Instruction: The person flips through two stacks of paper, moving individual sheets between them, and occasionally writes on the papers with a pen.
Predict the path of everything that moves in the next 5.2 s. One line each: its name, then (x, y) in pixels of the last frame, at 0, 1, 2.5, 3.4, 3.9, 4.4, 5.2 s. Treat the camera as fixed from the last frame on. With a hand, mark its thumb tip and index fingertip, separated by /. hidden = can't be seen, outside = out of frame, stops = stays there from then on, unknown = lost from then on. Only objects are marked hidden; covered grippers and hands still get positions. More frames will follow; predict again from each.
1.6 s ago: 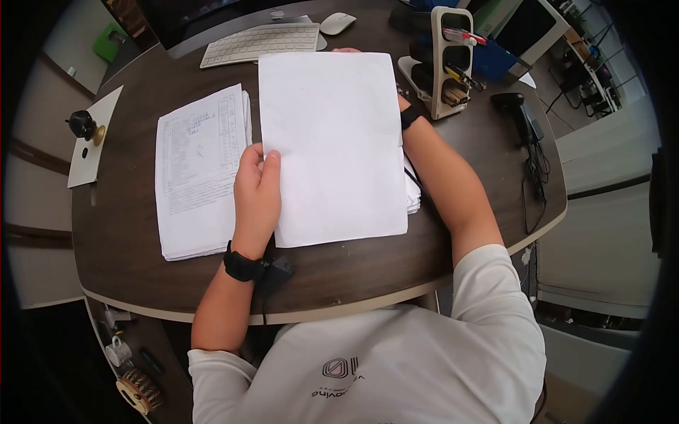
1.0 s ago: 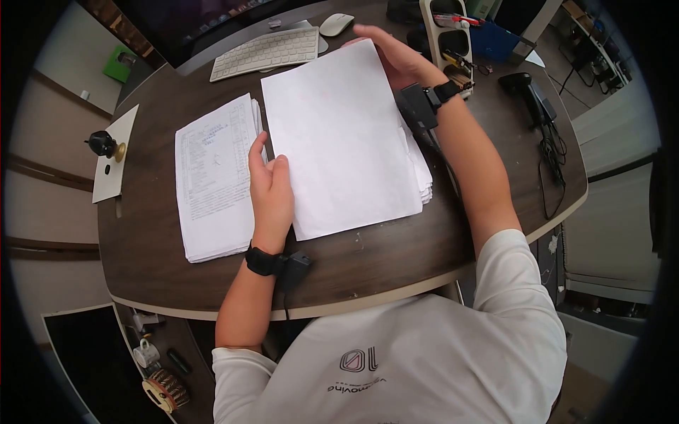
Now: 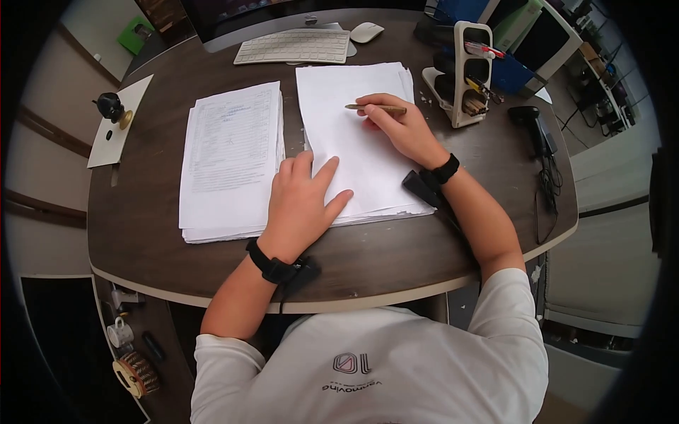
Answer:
left hand: (345, 195)/(334, 161) (199, 173)/(183, 166) (195, 174)/(184, 176) (197, 171)/(188, 176) (192, 170)/(189, 174) (192, 171)/(186, 172) (202, 169)/(194, 167)
right hand: (369, 108)/(358, 102) (371, 112)/(364, 109) (364, 115)/(358, 108) (365, 116)/(362, 112) stops

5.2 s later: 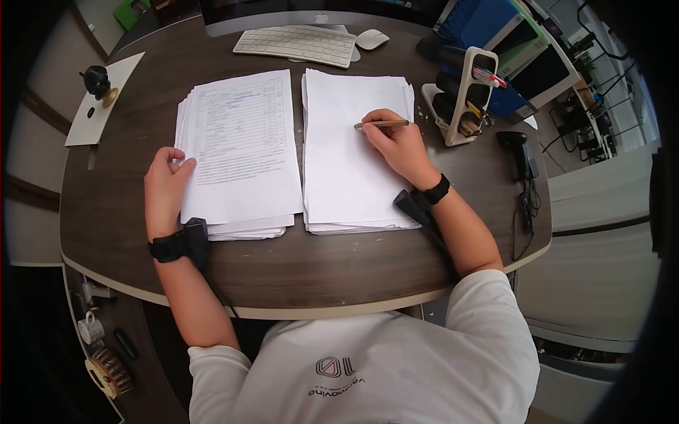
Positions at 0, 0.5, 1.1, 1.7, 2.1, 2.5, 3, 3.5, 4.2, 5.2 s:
brown pen: (382, 124) (381, 128) (385, 123) (386, 123) (387, 125) (388, 123) (435, 108) (432, 107) (433, 113) (390, 132)
printed form sheet: (242, 146) (239, 142) (203, 98) (213, 98) (217, 98) (220, 99) (302, 115) (367, 136) (366, 148) (367, 148)
white sheet with faint red writing: hidden hidden (279, 122) (279, 122) (279, 122) (279, 122) (279, 122) (279, 122) (279, 122) (212, 101)
left hand: (190, 161)/(181, 158) (186, 149)/(185, 150) (161, 131)/(171, 126) (169, 131)/(180, 122) (174, 131)/(183, 125) (175, 130)/(184, 124) (241, 136)/(242, 132) (246, 151)/(238, 128) (194, 157)/(178, 147) (144, 134)/(145, 125)
right hand: (367, 128)/(366, 124) (367, 132)/(365, 128) (371, 127)/(370, 125) (372, 127)/(372, 126) (372, 133)/(372, 131) (375, 128)/(373, 128) (423, 87)/(404, 92) (412, 106)/(415, 105) (417, 110)/(426, 100) (389, 113)/(365, 135)

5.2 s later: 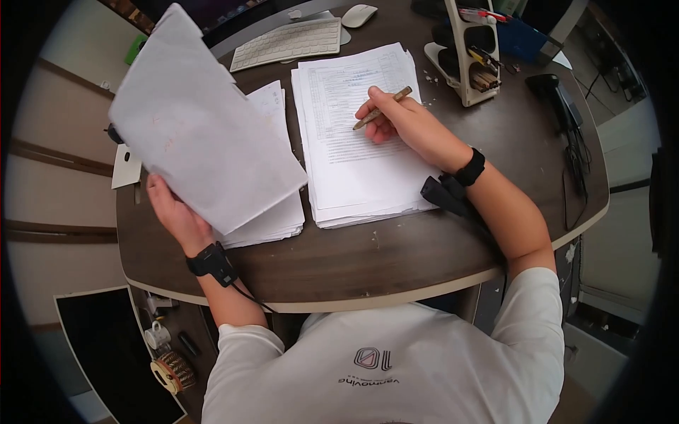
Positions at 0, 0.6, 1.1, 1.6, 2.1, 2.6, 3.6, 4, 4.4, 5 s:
brown pen: (382, 109) (441, 50) (409, 58) (396, 77) (377, 117) (397, 89) (417, 95) (418, 89) (425, 81) (424, 79)
white sheet with faint red writing: (202, 132) (358, 123) (366, 138) (366, 138) (366, 138) (366, 138) (366, 138) hidden hidden hidden
white sheet with brown stains: (269, 127) (269, 127) (269, 127) (269, 127) (269, 127) (249, 163) (335, 140) (362, 132) stops
left hand: (159, 174)/(160, 165) (307, 153)/(307, 130) (318, 159)/(311, 132) (214, 174)/(200, 174) (217, 175)/(201, 171) (211, 176)/(202, 179) (267, 155)/(251, 137) (251, 163)/(236, 143) (219, 175)/(201, 169) (215, 177)/(203, 179)
right hand: (372, 90)/(358, 119) (415, 49)/(404, 52) (414, 45)/(410, 63) (384, 75)/(382, 91) (364, 134)/(368, 137) (377, 98)/(378, 107) (377, 84)/(367, 91) (387, 95)/(399, 93) (392, 92)/(402, 88) (404, 83)/(410, 67)

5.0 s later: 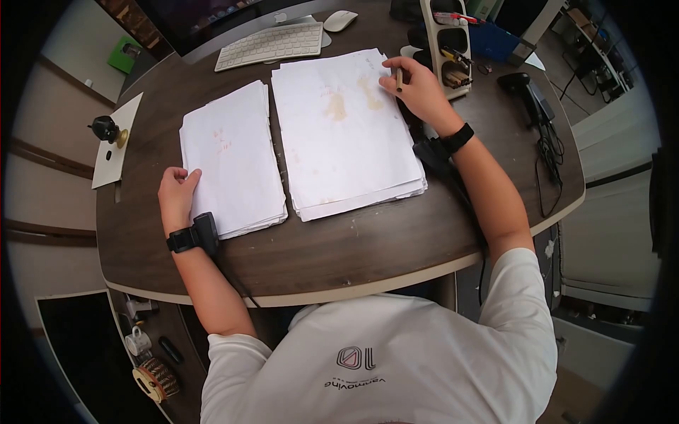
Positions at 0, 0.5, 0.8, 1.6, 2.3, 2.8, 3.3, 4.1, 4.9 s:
brown pen: (399, 77) (360, 122) (361, 111) (408, 80) (404, 81) (402, 84) (403, 65) (355, 124) (408, 92)
white sheet with red notes: (233, 157) (229, 156) (222, 154) (321, 128) (341, 117) (343, 120) (341, 124) (341, 124) hidden
sheet with handwritten columns: hidden hidden hidden (211, 166) (211, 166) (211, 166) (223, 162) (166, 165) (354, 116)
left hand: (196, 171)/(185, 174) (193, 170)/(186, 174) (174, 160)/(171, 163) (262, 144)/(260, 139) (199, 166)/(183, 161) (194, 166)/(184, 159) (187, 166)/(183, 159) (148, 166)/(165, 147) (285, 154)/(277, 123)
right hand: (380, 80)/(386, 67) (340, 126)/(339, 130) (343, 112)/(342, 117) (365, 64)/(360, 86) (376, 80)/(382, 75) (373, 86)/(381, 78) (380, 68)/(378, 54) (333, 138)/(326, 116) (385, 89)/(391, 80)

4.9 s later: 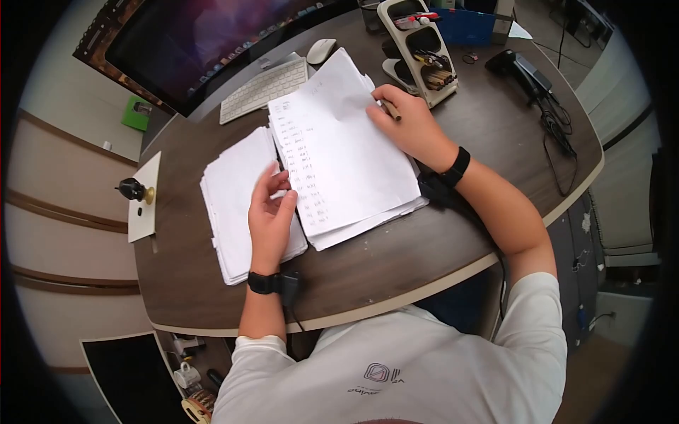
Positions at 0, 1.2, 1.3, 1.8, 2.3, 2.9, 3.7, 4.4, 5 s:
brown pen: (389, 109) (352, 146) (354, 144) (351, 146) (358, 143) (356, 144) (360, 147) (362, 148) (359, 153)
left hand: (290, 193)/(278, 167) (321, 216)/(310, 194) (320, 216)/(310, 195) stops
right hand: (367, 113)/(371, 101) (337, 153)/(338, 149) (338, 152)/(339, 148) (337, 154)/(338, 152) (344, 147)/(346, 146) (342, 152)/(344, 150) (345, 155)/(348, 154) (346, 157)/(349, 157) (343, 162)/(346, 161)

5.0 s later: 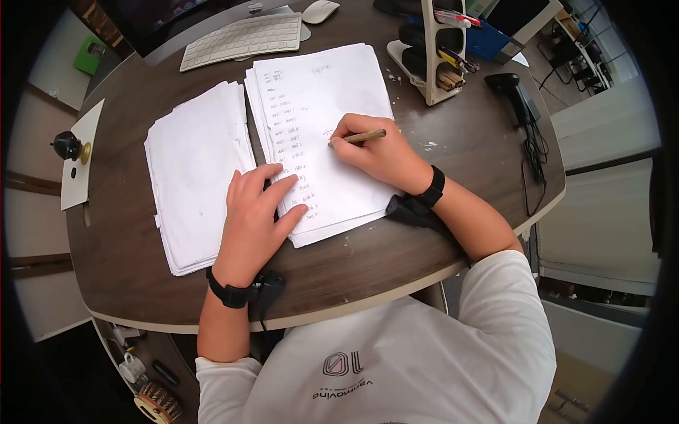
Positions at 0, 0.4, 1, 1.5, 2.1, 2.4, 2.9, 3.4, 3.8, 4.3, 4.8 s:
brown pen: (358, 138) (410, 94) (407, 97) (408, 110) (404, 111) (402, 109) (397, 108) (396, 110) (402, 106) stops
white sheet with torn edge: (202, 173) (202, 173) (202, 173) (203, 168) (188, 171) (160, 151) (302, 154) (332, 137) stops
left hand: (298, 209)/(291, 181) (297, 209)/(291, 181) (174, 179)/(152, 176) (167, 181)/(154, 181) (131, 178)/(129, 175) (111, 183)/(114, 170) (236, 150)/(231, 130) (293, 158)/(282, 120) (294, 159)/(278, 124) (268, 176)/(266, 161) (186, 181)/(155, 174)
right hand: (337, 144)/(339, 143) (386, 88)/(377, 89) (378, 97)/(392, 89) (378, 116)/(391, 105) (379, 113)/(390, 101) (379, 114)/(390, 100) (379, 114)/(390, 100) (378, 116)/(389, 100) (384, 102)/(389, 96) (378, 109)/(388, 97) (377, 107)/(388, 95)

